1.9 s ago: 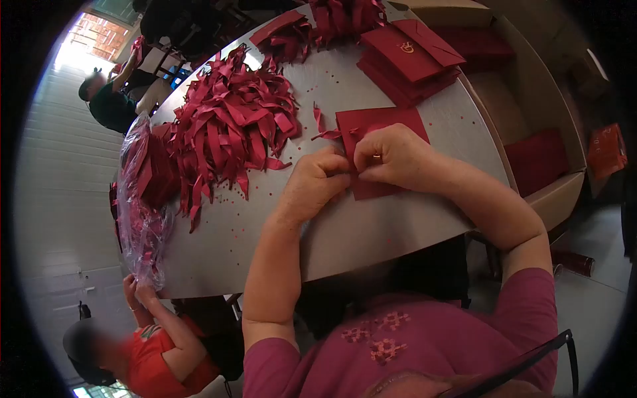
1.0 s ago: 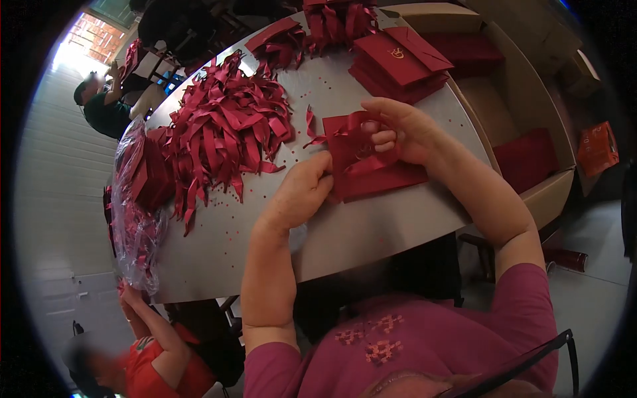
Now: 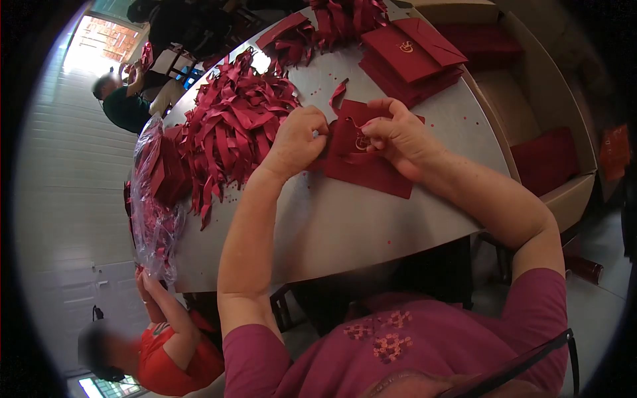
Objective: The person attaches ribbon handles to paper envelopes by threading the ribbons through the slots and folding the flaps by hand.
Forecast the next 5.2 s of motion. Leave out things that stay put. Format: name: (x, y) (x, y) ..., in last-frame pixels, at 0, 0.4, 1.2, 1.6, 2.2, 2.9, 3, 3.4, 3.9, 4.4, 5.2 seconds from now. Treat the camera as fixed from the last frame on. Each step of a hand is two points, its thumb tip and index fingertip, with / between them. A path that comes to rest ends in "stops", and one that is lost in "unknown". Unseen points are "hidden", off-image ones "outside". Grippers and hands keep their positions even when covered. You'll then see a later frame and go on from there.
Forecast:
red paper envelope with gold logo: (372, 147) (367, 167) (354, 183) (353, 184) (333, 159) (247, 11) (248, 6) (280, 28) stops
red satin ribbon: (358, 142) (342, 150) (312, 201) (309, 203) (306, 201) (251, 36) (260, 28) (286, 47) hidden hidden hidden
red paper envelope with gold logo: (413, 49) (413, 49) (413, 49) (413, 49) (413, 49) (413, 49) (413, 49) (413, 49) (413, 49) (415, 44) (347, 165)
left hand: (319, 135)/(320, 132) (305, 182)/(302, 179) (266, 224)/(264, 220) (248, 199)/(249, 188) (295, 159)/(294, 154) (236, 150)/(236, 146) (243, 150)/(242, 146) (252, 150)/(251, 145) (254, 150)/(256, 147) (264, 150)/(267, 148) (327, 165)/(329, 173)
right hand: (364, 127)/(369, 105) (364, 133)/(369, 115) (348, 135)/(349, 142) (345, 140)/(346, 148) (363, 119)/(357, 118) outside/(265, 6) outside/(264, 3) (297, 25)/(304, 25) (284, 79)/(291, 54) (402, 68)/(421, 43) (328, 209)/(336, 187)

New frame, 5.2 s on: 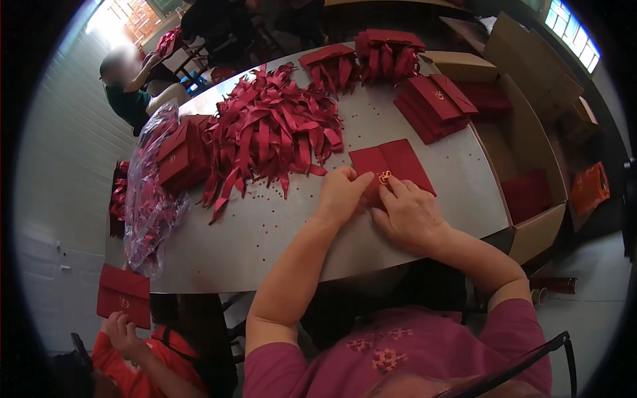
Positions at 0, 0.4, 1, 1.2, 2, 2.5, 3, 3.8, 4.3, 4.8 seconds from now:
red paper envelope with gold logo: (392, 174) (393, 185) (387, 176) (391, 183) (372, 179) (377, 181) (383, 184) (390, 179) stops
red satin ribbon: hidden hidden hidden (306, 166) (388, 127) (458, 185) (451, 183) (446, 168) stops
left hand: (370, 173)/(367, 183) (370, 181)/(363, 176) (369, 178)/(365, 166) (372, 183)/(359, 164) (355, 171)/(336, 155) (359, 174)/(347, 156) (362, 167)/(351, 155) (354, 159)/(361, 157) (358, 156)/(368, 151) (363, 158)/(371, 154)
right hand: (377, 206)/(384, 189) (332, 142)/(329, 138) (301, 150)/(297, 149) (311, 164)/(304, 164) (444, 27)/(439, 23) (392, 145)/(389, 138) (385, 151)/(382, 142) (380, 168)/(378, 161) (385, 155)/(386, 152) (382, 157)/(386, 156)

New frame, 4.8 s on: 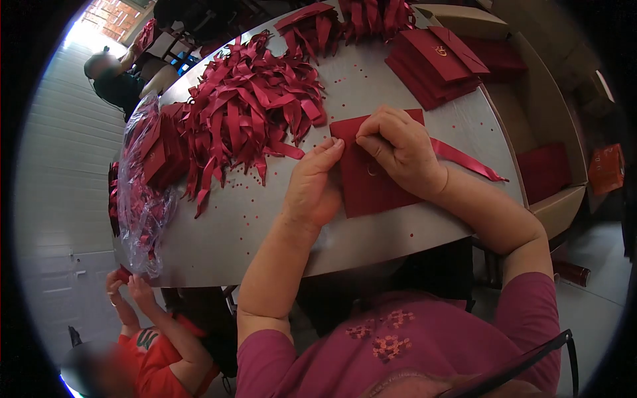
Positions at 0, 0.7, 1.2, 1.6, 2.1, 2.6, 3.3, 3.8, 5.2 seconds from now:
red paper envelope with gold logo: (380, 163) (383, 165) (383, 166) (382, 167) (385, 169) (386, 170) (385, 168) (384, 169) (397, 182)
red satin ribbon: (450, 153) (449, 153) (448, 151) (446, 150) (447, 152) (448, 153) (450, 151) (449, 154) (467, 158)
left hand: (339, 139)/(349, 132) (338, 137)/(347, 134) (342, 143)/(345, 137) (344, 146)/(347, 139) (344, 147)/(348, 139) (345, 146)/(350, 143) (342, 144)/(350, 142) (343, 143)/(351, 138) (348, 162)/(348, 157)
right hand: (363, 137)/(368, 135) (364, 134)/(369, 133) (366, 138)/(369, 137) (367, 136)/(372, 136) (367, 142)/(372, 139) (368, 141)/(372, 140) (368, 152)/(367, 146) (369, 144)/(372, 140) (377, 175)/(368, 153)

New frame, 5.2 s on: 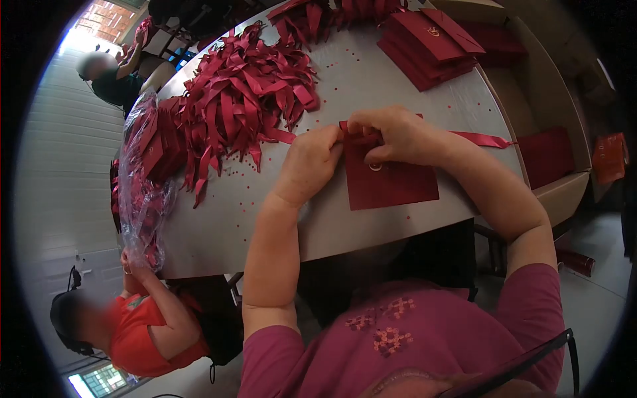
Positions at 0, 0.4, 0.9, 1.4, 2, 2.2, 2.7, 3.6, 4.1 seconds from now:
red paper envelope with gold logo: (390, 163) (357, 153) (360, 144) (337, 135) (365, 138) (365, 137) (395, 120) (385, 117) (384, 117)
red satin ribbon: (463, 137) (398, 123) (392, 100) (363, 119) (352, 127) (354, 126) (379, 96) (372, 97) (371, 97)
left hand: (340, 145)/(340, 139) (302, 141)/(301, 140) (305, 135)/(306, 134) (287, 126)/(285, 125) (299, 123)/(296, 121) (336, 160)/(325, 166) (353, 128)/(351, 120) (355, 136)/(347, 119) (357, 126)/(350, 124)
right hand: (370, 156)/(360, 134) (438, 127)/(425, 104) (470, 42)/(450, 16) (360, 152)/(351, 149) (383, 146)/(381, 143) (383, 142)/(384, 140) (382, 120)/(384, 110) (380, 120)/(379, 116) (382, 127)/(379, 122)

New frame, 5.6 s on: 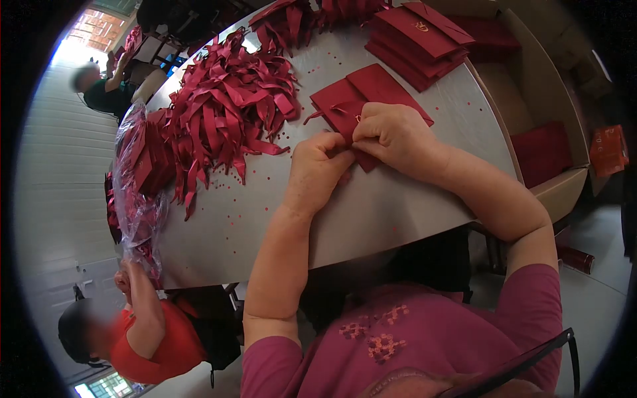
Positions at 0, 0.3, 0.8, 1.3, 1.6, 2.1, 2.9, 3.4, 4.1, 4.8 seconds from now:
red paper envelope with gold logo: (370, 115) (378, 122) (380, 125) (373, 129) (372, 126) (371, 128) (370, 134) (367, 136) (367, 139) (345, 135)
red satin ribbon: (350, 114) (407, 123) (394, 137) (381, 132) (365, 132) (365, 130) (367, 126) (346, 118) (323, 151) (288, 162)
left hand: (350, 155)/(352, 150) (347, 153)/(350, 151) (347, 157)/(347, 155) (318, 165)/(315, 164) (295, 148)/(292, 147) (311, 133)/(309, 129) (305, 151)/(302, 149) (291, 159)/(286, 157) (264, 186)/(260, 183) (250, 198)/(252, 190)
right hand: (363, 142)/(362, 137) (395, 62)/(396, 61) (370, 96)/(386, 97) (367, 93)/(370, 88) (364, 98)/(360, 84) (366, 96)/(358, 79) (376, 70)/(362, 84) (380, 66)/(362, 87) (366, 79)/(355, 98) (371, 176)/(327, 135)

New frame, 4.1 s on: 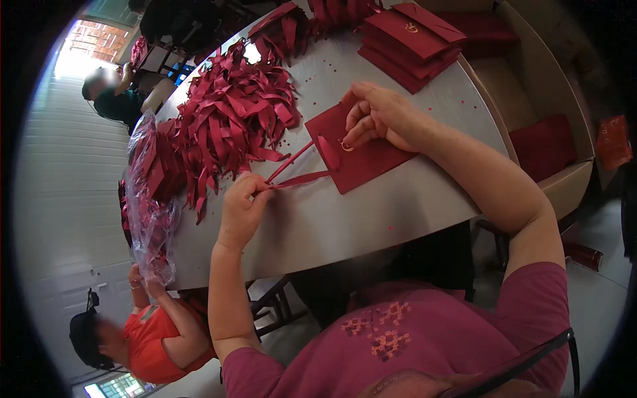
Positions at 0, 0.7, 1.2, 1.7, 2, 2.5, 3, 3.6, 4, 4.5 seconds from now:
red paper envelope with gold logo: (359, 143) (335, 142) (362, 160) (356, 158) (357, 156) (352, 161) (352, 168) (357, 168) (357, 166) (355, 159)
red satin ribbon: (320, 156) (284, 170) (290, 179) (268, 183) (268, 183) (268, 183) (268, 183) hidden hidden hidden
red satin ribbon: hidden hidden hidden hidden hidden (209, 93) (200, 89) (270, 88) (322, 62) (401, 150)
left hand: (267, 191)/(263, 189) (251, 203)/(252, 195) (255, 186)/(259, 185) (323, 159)/(309, 162) (322, 158)/(309, 152) (321, 155)/(317, 152) (325, 160)/(322, 154) (323, 158)/(320, 152) (318, 156)/(316, 149) (315, 156)/(316, 146)
right hand: (354, 87)/(347, 105) (364, 179)/(319, 143) (355, 99)/(334, 78) (344, 149)/(332, 119) (282, 104)/(274, 104) (207, 91)/(212, 85) (207, 88)/(213, 83) (281, 92)/(284, 83) outside (342, 107)/(338, 107)

